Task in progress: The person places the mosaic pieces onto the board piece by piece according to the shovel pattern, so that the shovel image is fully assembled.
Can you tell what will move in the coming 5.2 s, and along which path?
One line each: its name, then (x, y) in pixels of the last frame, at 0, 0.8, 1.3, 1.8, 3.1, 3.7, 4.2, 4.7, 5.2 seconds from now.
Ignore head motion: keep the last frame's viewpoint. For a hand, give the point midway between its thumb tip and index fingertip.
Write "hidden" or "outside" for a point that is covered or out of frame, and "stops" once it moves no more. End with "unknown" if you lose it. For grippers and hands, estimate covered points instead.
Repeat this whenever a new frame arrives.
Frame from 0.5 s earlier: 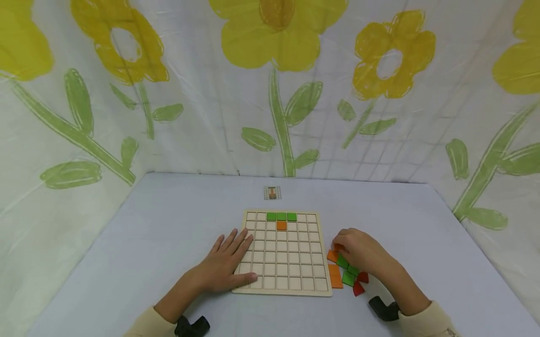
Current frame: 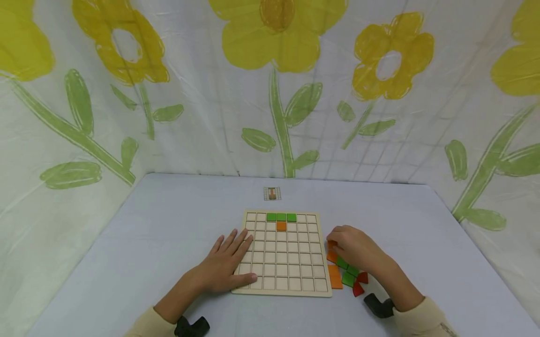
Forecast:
orange square tile: (332, 243) (320, 239) (314, 239) (308, 238) (281, 236) stops
right hand: (326, 249) (315, 243) (309, 242) (302, 241) (277, 241) (292, 270) (329, 276) stops

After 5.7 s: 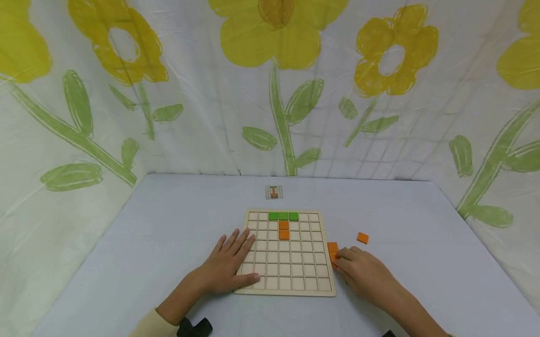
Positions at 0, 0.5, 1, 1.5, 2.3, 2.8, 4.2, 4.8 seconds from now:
orange square tile: (336, 267) (334, 266) (334, 266) (333, 266) (324, 262) (319, 260) (300, 250) (291, 248)
right hand: (333, 268) (333, 271) (334, 270) (330, 270) (322, 265) (315, 263) (295, 251) (286, 251)

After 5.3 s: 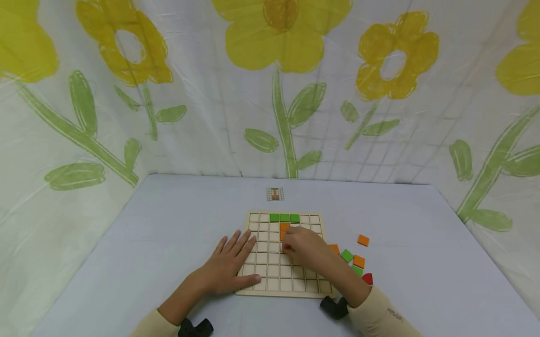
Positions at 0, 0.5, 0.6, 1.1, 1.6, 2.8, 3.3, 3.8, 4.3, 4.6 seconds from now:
orange square tile: (334, 248) (334, 248) (334, 248) (334, 248) hidden (335, 247) (332, 247) (328, 247) (324, 248) (321, 248)
right hand: (281, 252) (278, 253) (279, 253) (286, 264) (313, 261) (333, 249) (330, 250) (325, 250) (321, 251) (319, 251)

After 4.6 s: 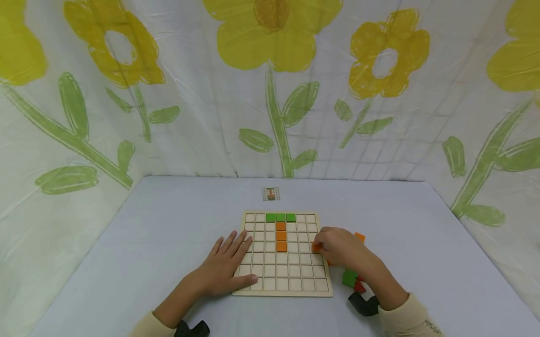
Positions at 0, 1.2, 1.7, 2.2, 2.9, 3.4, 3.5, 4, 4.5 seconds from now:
orange square tile: (317, 247) (306, 248) (296, 249) (287, 255) (282, 258) stops
right hand: (315, 250) (304, 252) (294, 255) (286, 259) (280, 263) (284, 263) (291, 262) (339, 243) (351, 243)

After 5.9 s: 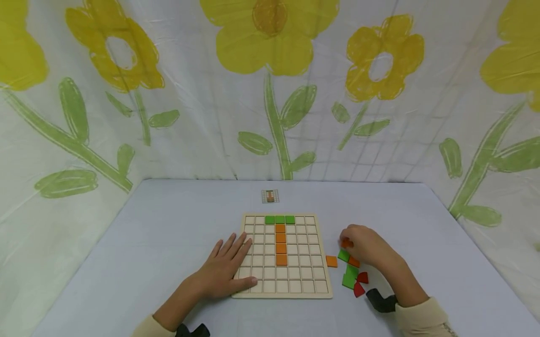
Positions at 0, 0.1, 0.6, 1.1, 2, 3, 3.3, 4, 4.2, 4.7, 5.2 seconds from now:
orange square tile: (347, 243) (347, 243) (344, 244) (336, 245) (320, 247) (301, 252) (295, 255) (286, 257) (283, 258) (276, 260) (270, 261)
right hand: (340, 248) (340, 248) (339, 248) (331, 249) (314, 253) (297, 257) (292, 258) (284, 261) (281, 261) (272, 264) (265, 264)

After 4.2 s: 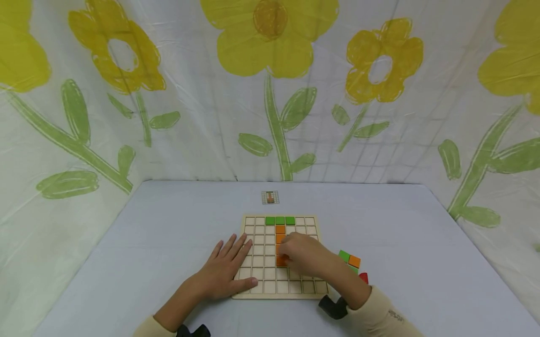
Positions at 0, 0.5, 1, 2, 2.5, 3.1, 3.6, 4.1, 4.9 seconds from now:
orange square tile: (284, 259) (276, 261) (270, 262) stops
orange square tile: (332, 262) (332, 262) (332, 262) (332, 262) (330, 263) (332, 264) (332, 263) (327, 262) (312, 259)
right hand: (281, 262) (272, 265) (266, 265) (285, 287) (326, 269) (328, 268) (328, 267) (324, 265) (308, 264)

